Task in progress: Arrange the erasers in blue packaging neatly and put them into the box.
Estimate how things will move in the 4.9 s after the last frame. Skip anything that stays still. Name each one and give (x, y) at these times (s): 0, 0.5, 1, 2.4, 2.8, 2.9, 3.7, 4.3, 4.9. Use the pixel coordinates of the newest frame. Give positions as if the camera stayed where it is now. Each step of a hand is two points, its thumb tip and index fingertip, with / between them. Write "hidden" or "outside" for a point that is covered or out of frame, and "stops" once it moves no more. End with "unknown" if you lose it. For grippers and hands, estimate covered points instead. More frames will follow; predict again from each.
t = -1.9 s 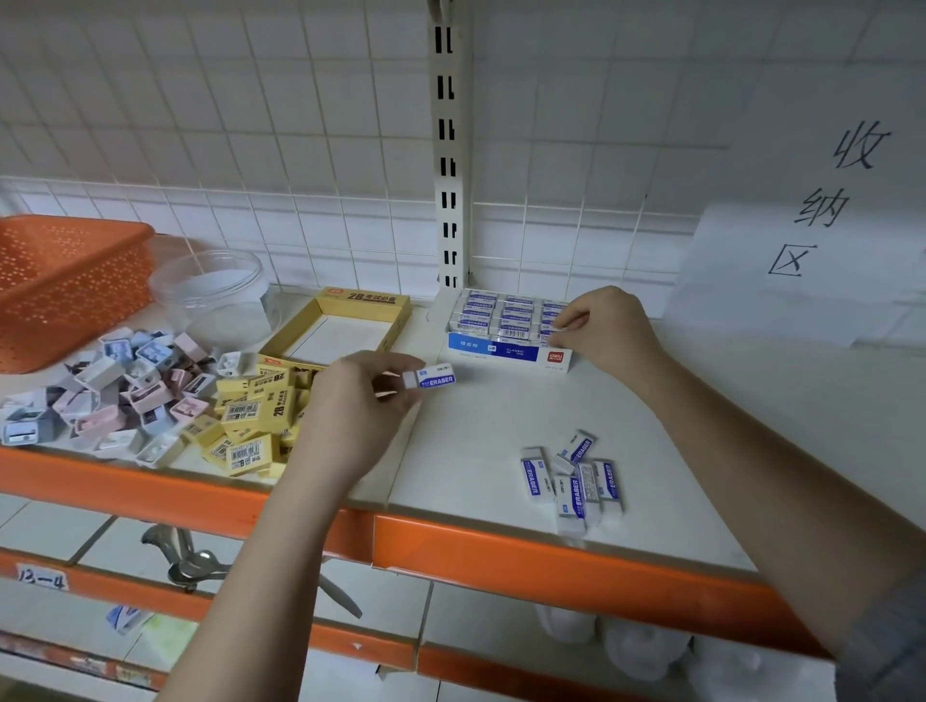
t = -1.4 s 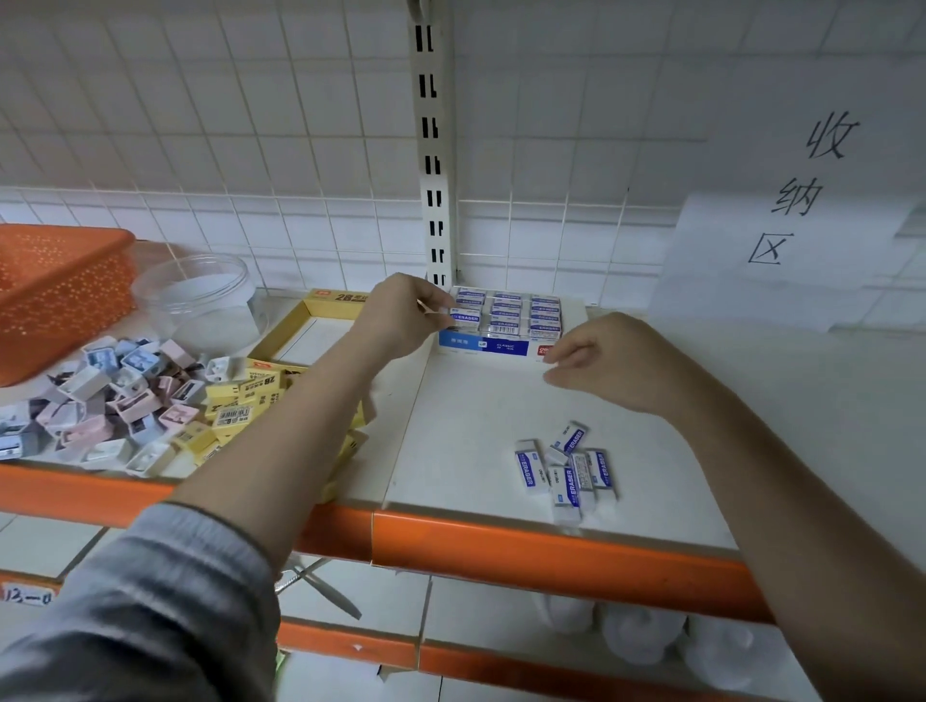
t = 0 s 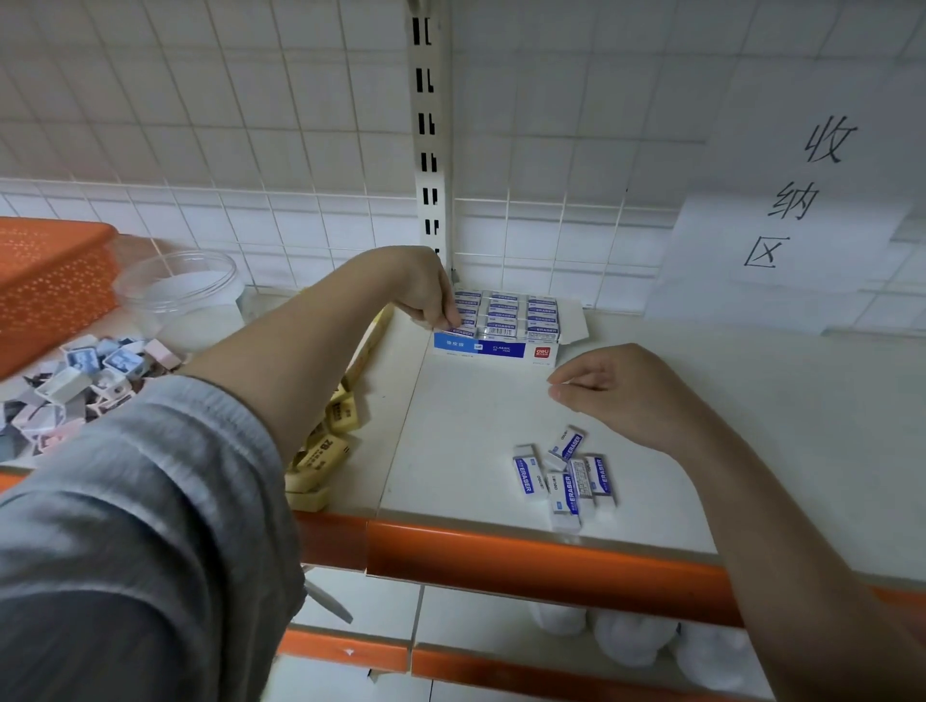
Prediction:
blue and white eraser: (567, 443) (567, 443) (567, 443) (567, 443) (567, 443) (567, 443) (567, 443) (571, 439) (607, 371)
left hand: (452, 328)/(454, 327) (411, 295)/(386, 278) (436, 316)/(423, 319) (377, 371)/(387, 362) (373, 368)/(384, 359) (375, 370)/(387, 364) (417, 389)/(432, 385) (452, 405)/(470, 399) (515, 482)/(535, 458)
right hand: (550, 389)/(545, 387) (473, 304)/(494, 324) (454, 322)/(486, 314) (462, 332)/(480, 322) (476, 318)/(491, 324) (471, 324)/(486, 330) (523, 338)/(508, 324) (576, 447)/(569, 432) (617, 378)/(614, 367)

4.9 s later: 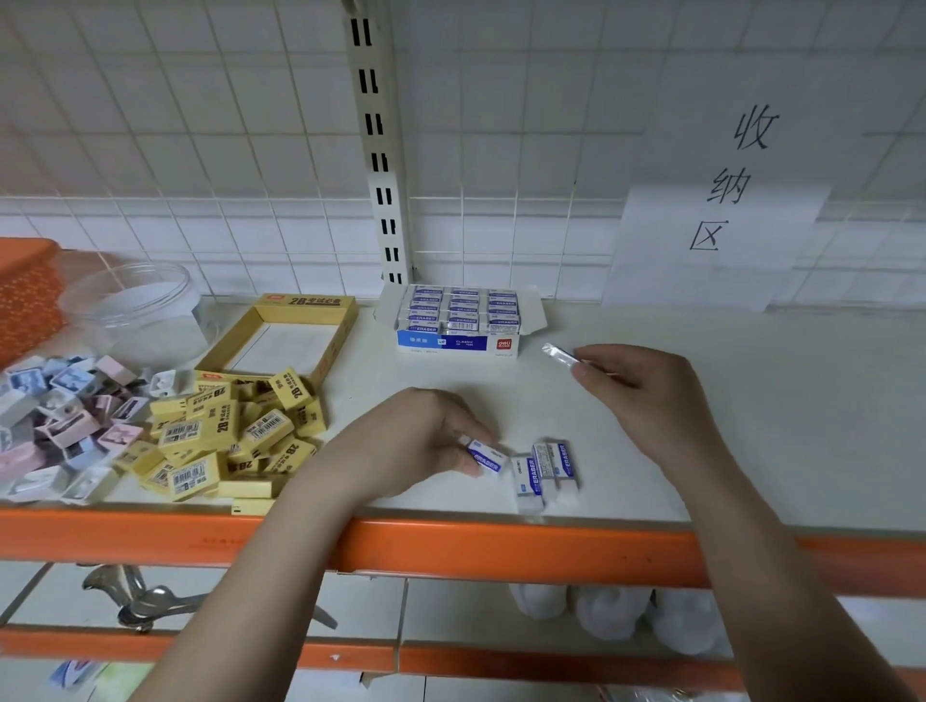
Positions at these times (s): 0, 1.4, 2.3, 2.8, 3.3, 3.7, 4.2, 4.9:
blue and white eraser: (561, 356) (462, 328) stops
blue and white eraser: (485, 454) (435, 305) (507, 323) (504, 328) stops
left hand: (481, 470)/(500, 445) (437, 318)/(430, 313) (501, 323)/(519, 312) (454, 319)/(465, 319) (428, 344)/(445, 311) (432, 344)/(448, 309) stops
right hand: (572, 362)/(567, 352) (531, 331)/(518, 326) (575, 394)/(560, 387) (526, 312)/(531, 321) (508, 322)/(532, 301) (508, 331)/(515, 320) (509, 338)/(512, 323) (514, 339)/(517, 326)

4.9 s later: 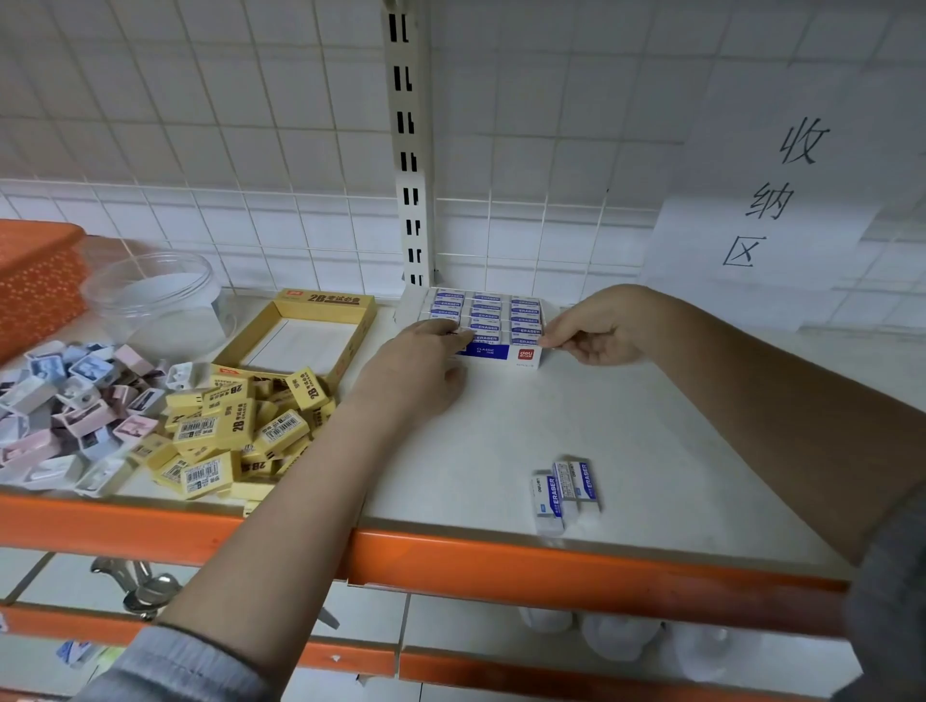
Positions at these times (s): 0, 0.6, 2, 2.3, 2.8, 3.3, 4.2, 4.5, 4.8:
blue and white eraser: (546, 498) (546, 498) (494, 444) (426, 385) (369, 337) (348, 345) (493, 281) (489, 291) (488, 293)
blue and white eraser: (583, 481) (583, 481) (620, 404) (567, 336) (477, 275) (451, 286) hidden hidden hidden
blue and white eraser: (566, 482) (566, 482) (566, 482) (566, 482) (566, 482) (566, 482) (566, 482) (567, 481) (555, 460)
left hand: (458, 353)/(474, 317) (456, 381)/(471, 345) (498, 448)/(503, 395) (412, 387)/(428, 358) (349, 329)/(352, 297) (325, 343)/(341, 323) (482, 278)/(490, 266) (478, 287)/(486, 278) (476, 289)/(484, 276)
right hand: (536, 349)/(540, 336) (578, 424)/(567, 409) (602, 416)/(604, 384) (553, 353)/(550, 322) (462, 280)/(472, 277) (438, 285)/(450, 286) (600, 454)/(548, 445) (570, 489)/(527, 472) (559, 469)/(547, 463)

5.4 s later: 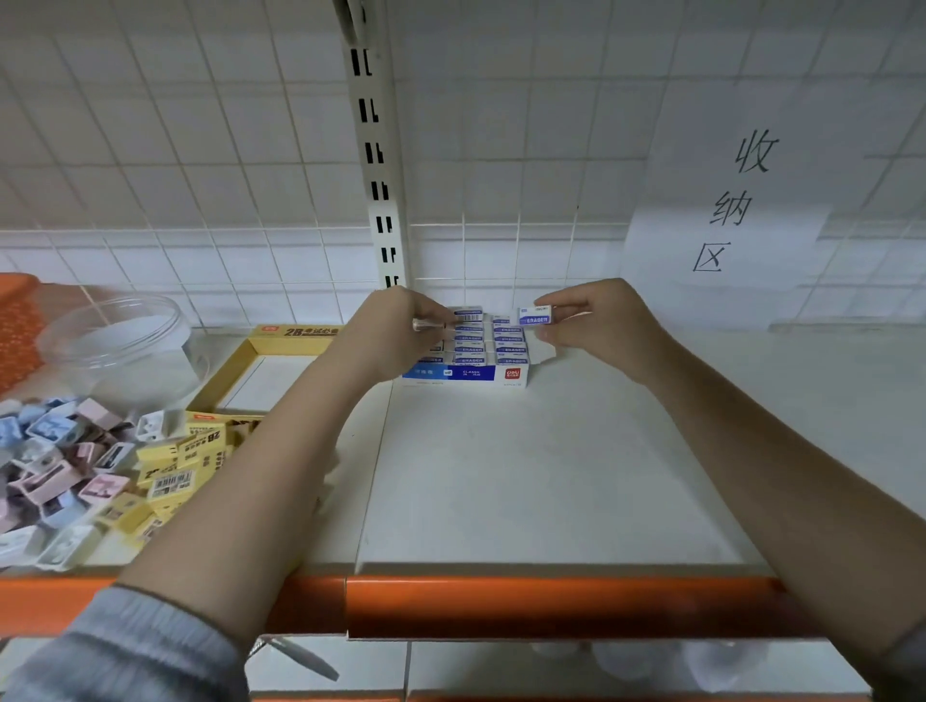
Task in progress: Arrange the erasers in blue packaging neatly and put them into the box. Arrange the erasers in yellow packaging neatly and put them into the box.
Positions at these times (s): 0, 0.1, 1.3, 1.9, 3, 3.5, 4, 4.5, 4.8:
blue and white eraser: (535, 314) (530, 303) (499, 314) (501, 319) stops
yellow 2B eraser: (288, 428) (288, 428) (288, 428) (288, 428) (288, 428) (288, 428) (282, 420) (290, 389) (296, 376)
left hand: (443, 317)/(458, 311) (429, 335)/(445, 327) (403, 410)/(426, 394) (377, 388)/(393, 373) (154, 481)/(181, 443) (23, 519)/(62, 486) (76, 412)/(120, 394) (159, 433)/(188, 412) (207, 447)/(231, 418)
right hand: (540, 331)/(534, 305) (532, 318)/(533, 295) (478, 319)/(476, 311) (475, 331)/(477, 300) (370, 476)/(383, 422) (283, 490)/(303, 446) (265, 438)/(300, 411) (269, 387)/(307, 377) (300, 369)/(309, 355)

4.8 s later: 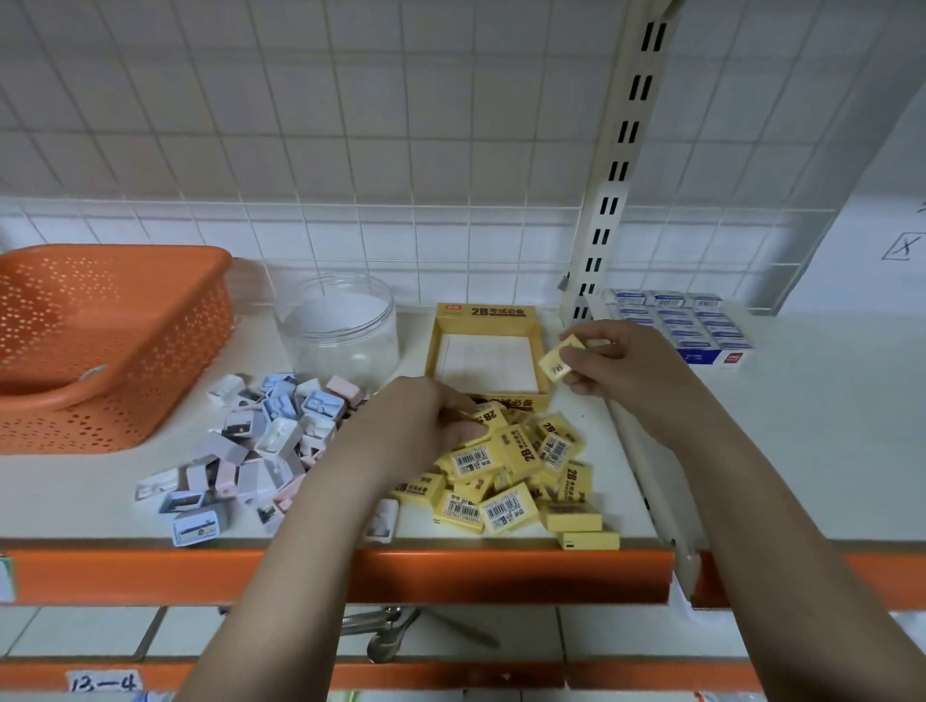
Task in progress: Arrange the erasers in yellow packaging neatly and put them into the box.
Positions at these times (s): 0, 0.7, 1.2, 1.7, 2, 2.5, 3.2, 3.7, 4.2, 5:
yellow 2B eraser: (561, 358) (478, 316) (452, 327) stops
yellow 2B eraser: (486, 420) (464, 403) (400, 376) (399, 342) (403, 372) (401, 372) (453, 313) (597, 359) (520, 311) (489, 331)
yellow 2B eraser: (515, 450) (515, 450) (515, 450) (515, 450) (515, 450) (515, 450) (515, 450) (522, 451) (447, 407) (405, 380)
left hand: (488, 425)/(485, 397) (467, 399)/(460, 396) (416, 382)/(398, 354) (408, 342)/(410, 327) (399, 310)/(408, 316) (316, 362)/(327, 371) (370, 399)/(381, 404) (530, 483)/(557, 437) (478, 426)/(471, 385) (427, 397)/(419, 367)
right hand: (562, 351)/(556, 337) (477, 326)/(478, 307) (452, 335)/(458, 314) (472, 334)/(462, 320) (506, 337)/(495, 334) (403, 374)/(388, 357) (443, 312)/(444, 283) (592, 337)/(599, 354) (513, 328)/(510, 302) (489, 331)/(497, 322)

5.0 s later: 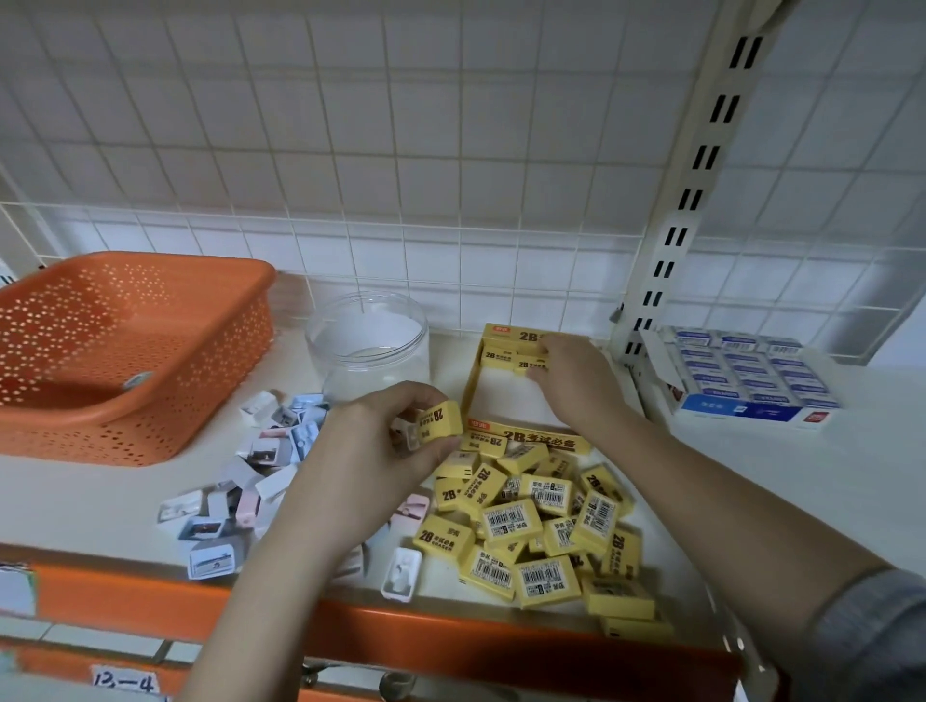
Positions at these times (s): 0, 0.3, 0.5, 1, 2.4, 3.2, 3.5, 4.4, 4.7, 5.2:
yellow 2B eraser: (438, 421) (444, 416) (434, 414) (467, 369) (568, 363) (559, 366) (562, 371) (562, 371) (562, 371) hidden
yellow 2B eraser: (596, 520) (596, 520) (596, 520) (596, 520) (596, 520) (596, 520) (596, 520) (604, 497) (612, 462) (540, 387)
yellow 2B eraser: (511, 521) (511, 521) (511, 521) (511, 521) (511, 521) (511, 521) (511, 521) (508, 518) (508, 502) (472, 468)
left hand: (461, 441)/(455, 409) (466, 432)/(463, 401) (452, 432)/(453, 391) (474, 364)/(461, 366) (522, 375)/(527, 361) (507, 376)/(522, 361) (481, 389)/(510, 373) (524, 562)/(528, 479) (515, 528)/(528, 469) (480, 485)/(485, 431)
right hand: (531, 362)/(540, 353) (537, 358)/(542, 354) (539, 361)/(539, 352) (568, 362)/(565, 359) (579, 368)/(575, 354) (580, 366)/(572, 363) (577, 379)/(571, 364) (605, 478)/(594, 464) (626, 436)/(600, 455) (545, 391)/(541, 368)

